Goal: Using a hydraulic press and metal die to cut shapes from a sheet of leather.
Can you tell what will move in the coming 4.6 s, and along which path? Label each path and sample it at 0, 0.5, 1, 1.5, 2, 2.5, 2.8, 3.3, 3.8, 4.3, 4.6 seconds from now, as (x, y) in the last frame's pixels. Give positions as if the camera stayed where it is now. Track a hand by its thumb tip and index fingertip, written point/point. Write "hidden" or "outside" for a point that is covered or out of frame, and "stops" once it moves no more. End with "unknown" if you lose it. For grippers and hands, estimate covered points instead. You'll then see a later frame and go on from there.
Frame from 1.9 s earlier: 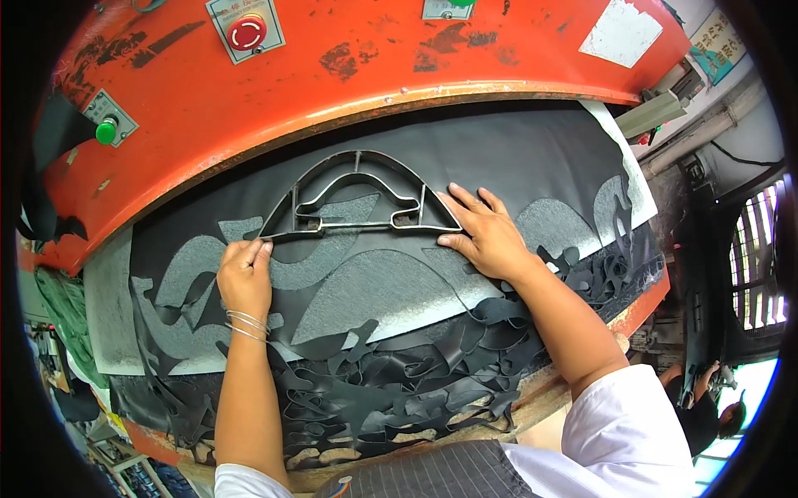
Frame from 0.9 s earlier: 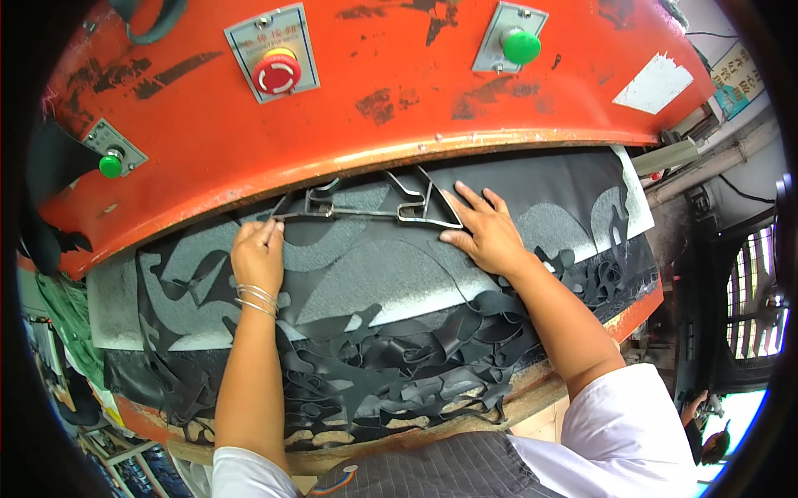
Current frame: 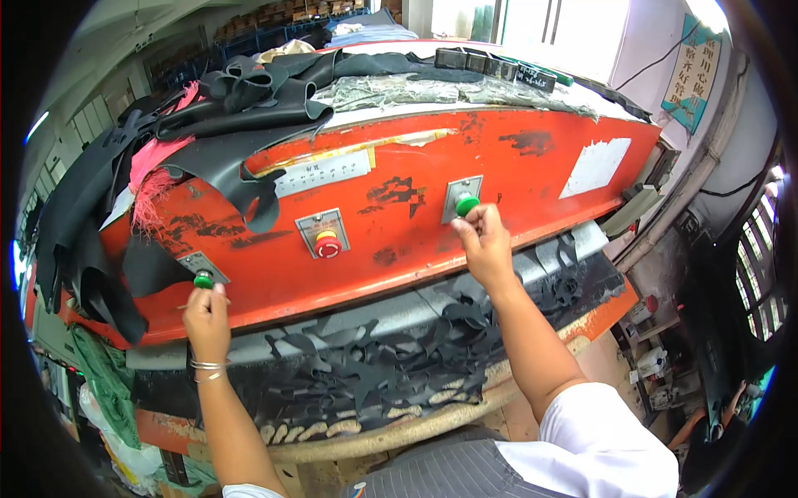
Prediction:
arch-shaped metal cutting die: hidden hidden (371, 258) (374, 246) (369, 298) (431, 229) (451, 237) (451, 240) (453, 243) (472, 257) (465, 252)
left hand: (222, 290)/(223, 307) (375, 444)/(371, 436) (343, 394)/(338, 393) (337, 241)/(334, 237) (310, 332)/(292, 313) (430, 298)/(413, 280) (433, 277)/(420, 267) (437, 278)/(425, 267) (443, 281)/(428, 267) (209, 268)/(216, 270) (330, 345)/(328, 357)
right hand: (454, 226)/(467, 226) (422, 436)/(417, 425) (427, 429)/(418, 413) (391, 390)/(385, 371) (335, 369)/(349, 310) (452, 283)/(444, 253) (474, 261)/(459, 244) (478, 266)/(469, 237) (480, 271)/(472, 239) (459, 208)/(472, 183) (485, 325)/(493, 309)

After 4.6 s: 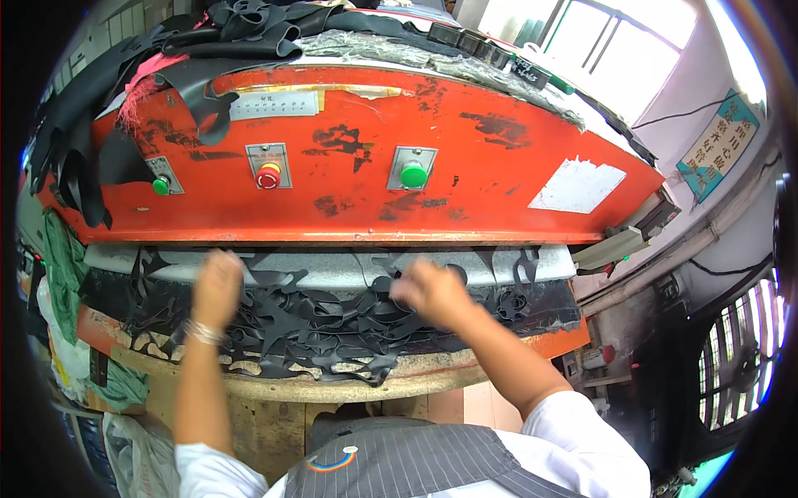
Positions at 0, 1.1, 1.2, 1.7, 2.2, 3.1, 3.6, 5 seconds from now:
arch-shaped metal cutting die: (402, 213) (398, 208) (399, 212) (407, 221) (397, 270) (429, 282) (441, 287) (436, 195)
left hand: (238, 263)/(235, 277) (392, 343)/(392, 344) (403, 329)/(406, 332) (396, 291)/(390, 279) (393, 314)/(397, 301) unknown
right hand: (399, 292)/(413, 280) (393, 246)/(390, 202) (392, 243)/(388, 201) (388, 243)/(394, 227) (435, 344)/(424, 324) (428, 334)/(415, 331) (446, 245)/(444, 241) (459, 227)/(473, 203)

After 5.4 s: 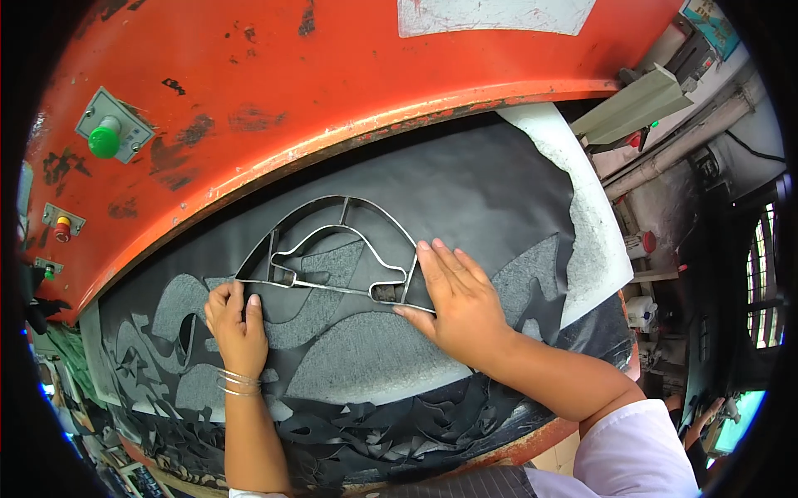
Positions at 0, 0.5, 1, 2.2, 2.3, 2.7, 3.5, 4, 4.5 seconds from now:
arch-shaped metal cutting die: (337, 255) (332, 255) (336, 246) (381, 310) (381, 310) (381, 310) (381, 310) (319, 284) (359, 284)
left hand: (254, 302)/(240, 281) (256, 298)/(244, 277) (252, 302)/(240, 283) (214, 351)/(181, 325) (154, 353)/(132, 336) (93, 385)/(78, 377) outside (289, 384)/(271, 360) (312, 347)/(289, 321)
right hand: (404, 310)/(427, 247) (407, 307)/(428, 245) (411, 306)/(428, 239) (406, 356)/(445, 298) (359, 391)/(390, 332) (157, 415)/(155, 399) outside/(383, 497) (332, 360)/(328, 351) (258, 274)/(250, 265)

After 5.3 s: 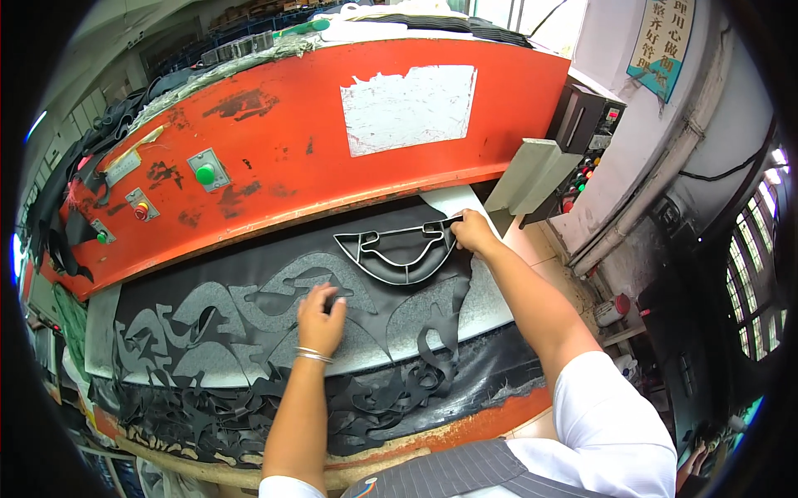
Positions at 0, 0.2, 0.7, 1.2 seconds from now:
left hand: (341, 302)/(334, 291) (376, 298)/(367, 286) (382, 300)/(373, 290) (388, 302)/(376, 289)
right hand: (455, 227)/(453, 225) (454, 236)/(453, 236) (431, 288)/(447, 259) (434, 291)/(451, 263)

